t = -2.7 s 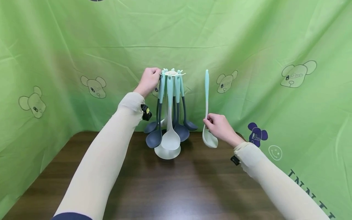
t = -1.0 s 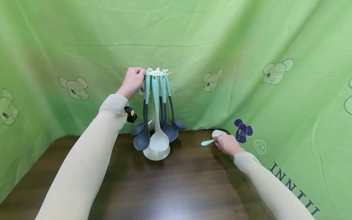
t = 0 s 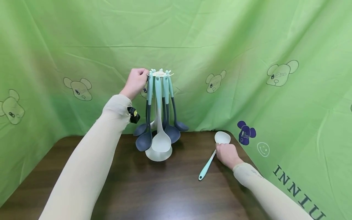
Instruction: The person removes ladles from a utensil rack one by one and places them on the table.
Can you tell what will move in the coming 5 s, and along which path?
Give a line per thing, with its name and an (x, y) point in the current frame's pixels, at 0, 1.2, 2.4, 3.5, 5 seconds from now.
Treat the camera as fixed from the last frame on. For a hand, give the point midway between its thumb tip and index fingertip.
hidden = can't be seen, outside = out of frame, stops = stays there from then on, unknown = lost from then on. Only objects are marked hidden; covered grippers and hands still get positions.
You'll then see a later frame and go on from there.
white ladle with mint handle: (215, 153) (219, 153) (230, 154) (229, 150) (229, 150)
right hand: (224, 152) (223, 161) (237, 160) (190, 132) (177, 122)

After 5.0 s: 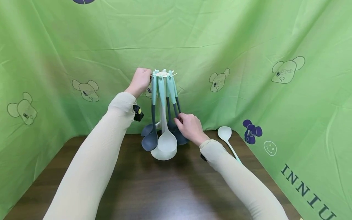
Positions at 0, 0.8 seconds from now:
right hand: (180, 121) (190, 123)

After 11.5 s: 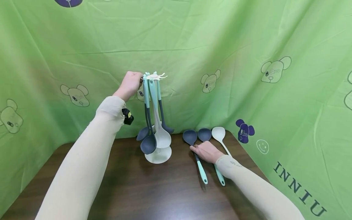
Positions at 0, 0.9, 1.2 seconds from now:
right hand: (201, 150) (199, 149) (189, 141)

